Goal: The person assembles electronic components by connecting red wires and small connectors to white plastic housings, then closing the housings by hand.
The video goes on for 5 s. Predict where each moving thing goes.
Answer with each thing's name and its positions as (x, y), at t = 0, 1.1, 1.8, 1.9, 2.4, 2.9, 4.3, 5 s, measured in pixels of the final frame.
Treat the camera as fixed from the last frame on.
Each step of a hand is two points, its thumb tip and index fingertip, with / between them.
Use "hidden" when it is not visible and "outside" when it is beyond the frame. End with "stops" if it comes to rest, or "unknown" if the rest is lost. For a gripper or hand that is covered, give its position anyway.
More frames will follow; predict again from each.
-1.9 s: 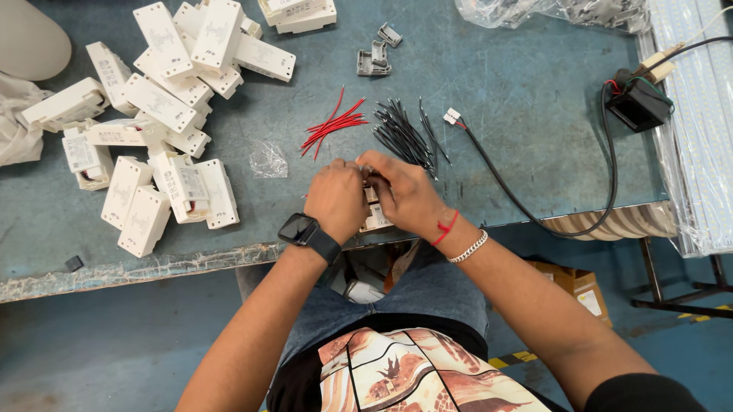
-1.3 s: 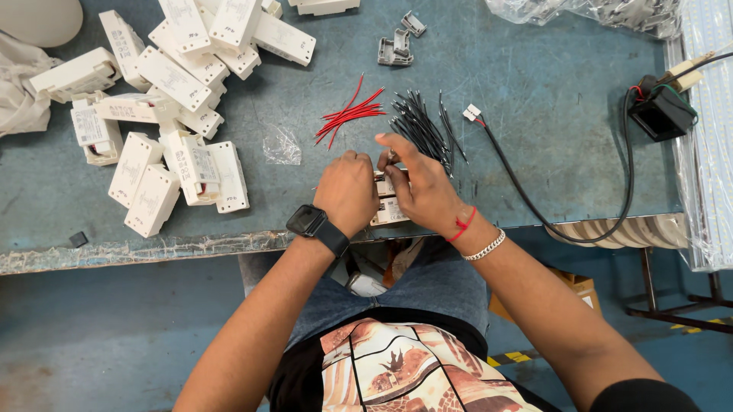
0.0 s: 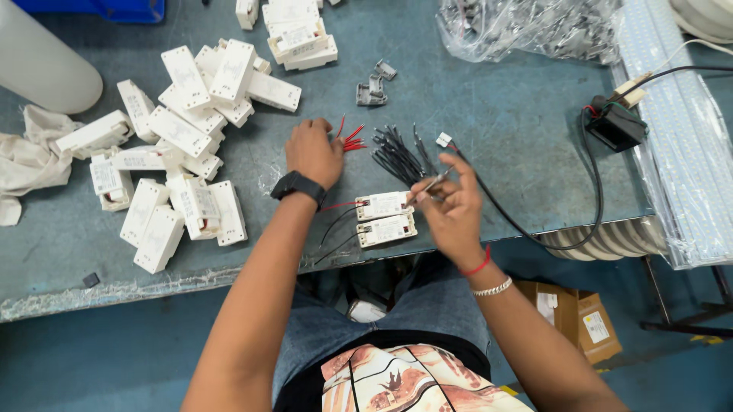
thin metal rod tool: (428, 188) (385, 216) (377, 213) (375, 215) (369, 211) (503, 142) stops
white plastic driver housing: (384, 205) (384, 205) (384, 205) (384, 205) (384, 205) (384, 205) (384, 205) (368, 203)
small gray plastic cover: hidden hidden hidden hidden hidden hidden (391, 149) (363, 200)
short red wire: (340, 206) (340, 206) (340, 206) (340, 206) (340, 206) hidden (358, 204) (356, 202)
short red wire: hidden (354, 229) (357, 230) (358, 230) hidden hidden (319, 245) (319, 245)
left hand: (339, 140)/(329, 133) (352, 231)/(350, 230) (357, 231)/(351, 231) (357, 231)/(352, 230) (361, 231)/(359, 228) (364, 225)/(360, 203) (349, 207)/(352, 206) (347, 207)/(350, 205)
right hand: (420, 194)/(440, 158) (384, 217)/(387, 183) (377, 221)/(368, 193) (375, 223)/(365, 196) (373, 223)/(365, 195) (501, 155)/(507, 135) (395, 161)/(387, 137) (366, 220)/(353, 190)

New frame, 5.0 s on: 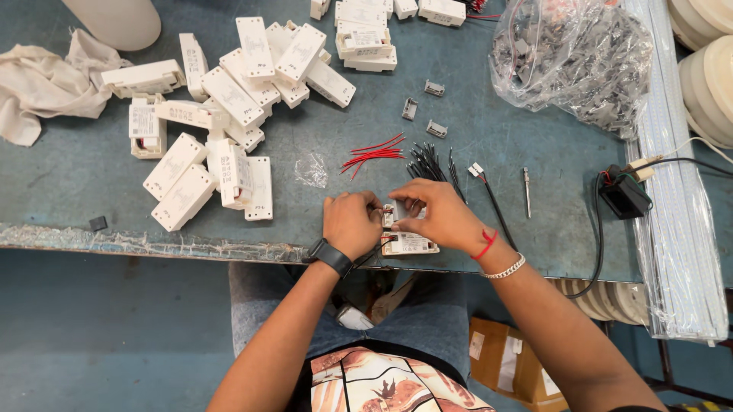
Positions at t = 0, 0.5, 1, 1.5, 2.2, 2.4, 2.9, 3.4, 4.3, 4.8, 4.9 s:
white plastic driver housing: (403, 214) (399, 210) (399, 212) (399, 208) (473, 224) (467, 255) (467, 282) (472, 265) (458, 165) (462, 34) (462, 34)
small gray plastic cover: (399, 211) (389, 206) (388, 208) (389, 208) hidden hidden hidden hidden (457, 142) (485, 32) (485, 32)
short red wire: (384, 211) hidden hidden hidden hidden (453, 258) (448, 275) (467, 246) (436, 110) (509, 31) (509, 31)
left hand: (376, 213)/(378, 212) (376, 207)/(375, 209) (374, 205)/(373, 206) (375, 205)/(372, 206) (485, 288)/(453, 173) (517, 313)/(462, 192) (530, 315)/(489, 232) (511, 291)/(486, 231) (406, 236)/(387, 204) (383, 241)/(381, 238) (383, 240)/(380, 240)
right hand: (397, 230)/(391, 199) (388, 220)/(383, 193) (386, 222)/(385, 194) (387, 221)/(383, 195) (461, 248)/(449, 222) (490, 281)/(442, 232) (492, 309)/(456, 262) (458, 296)/(450, 248) (463, 174)/(451, 169) (443, 137)/(451, 117) (435, 142)/(441, 128)

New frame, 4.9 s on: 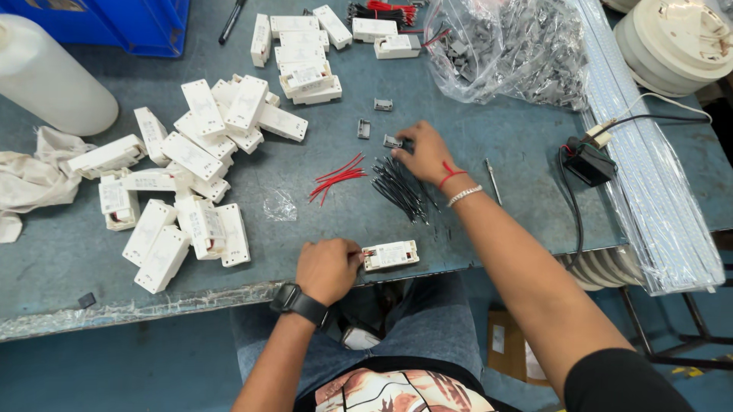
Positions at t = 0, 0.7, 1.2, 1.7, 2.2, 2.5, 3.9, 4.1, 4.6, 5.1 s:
white plastic driver housing: (389, 255) (400, 255) (392, 256) (388, 257) (388, 255) (387, 258) (410, 316) (401, 328) (412, 327) (373, 280)
small gray plastic cover: (393, 142) (428, 204) (402, 239) (372, 258) (371, 255) (370, 257) hidden hidden hidden hidden
short red wire: (364, 253) (374, 251) (363, 251) (361, 252) (362, 252) (362, 253) (422, 352) (415, 373) (403, 348) (344, 233)
left hand: (362, 255)/(360, 255) (368, 254)/(370, 253) (356, 253)/(360, 249) (354, 254)/(359, 249) (356, 254)/(359, 250) (357, 254)/(357, 251) (465, 345)/(403, 263) (465, 355)/(393, 268) (457, 342)/(404, 276) (382, 270)/(376, 244)
right hand: (398, 152)/(401, 138) (430, 210)/(429, 191) (401, 249)/(391, 230) (370, 270)/(367, 247) (373, 270)/(377, 257) (372, 271)/(364, 242) (411, 340)/(398, 301) (423, 348)/(387, 298) (412, 364)/(398, 310) (383, 311)/(374, 251)

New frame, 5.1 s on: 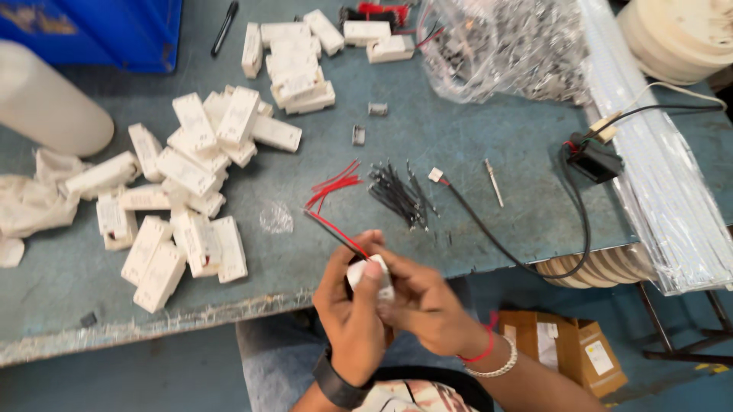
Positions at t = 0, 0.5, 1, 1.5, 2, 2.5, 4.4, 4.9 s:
white plastic driver housing: (371, 278) (416, 166) (394, 51) (394, 51) (394, 51) (394, 51) (394, 51) hidden
white plastic driver housing: (298, 86) (298, 86) (298, 86) (298, 86) (298, 86) (321, 106) (400, 239) (392, 243)
short red wire: (339, 232) (393, 121) hidden hidden hidden hidden hidden hidden
left hand: (377, 268)/(371, 242) (345, 236)/(329, 219) (349, 240)/(332, 220) (351, 241)/(337, 221) (355, 241)/(342, 220) (352, 237)/(336, 217) unknown
right hand: (380, 309)/(369, 249) (424, 178)/(411, 162) (464, 122)/(464, 114) (430, 65)/(436, 42) (357, 105)/(348, 64) (334, 123)/(338, 86) (401, 232)/(400, 228) unknown

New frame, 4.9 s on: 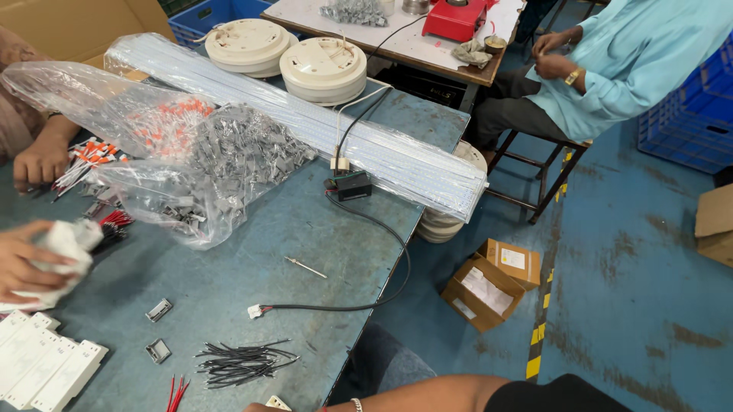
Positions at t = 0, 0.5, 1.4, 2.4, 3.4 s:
thin metal rod tool: (306, 268) (306, 268) (291, 263) outside outside

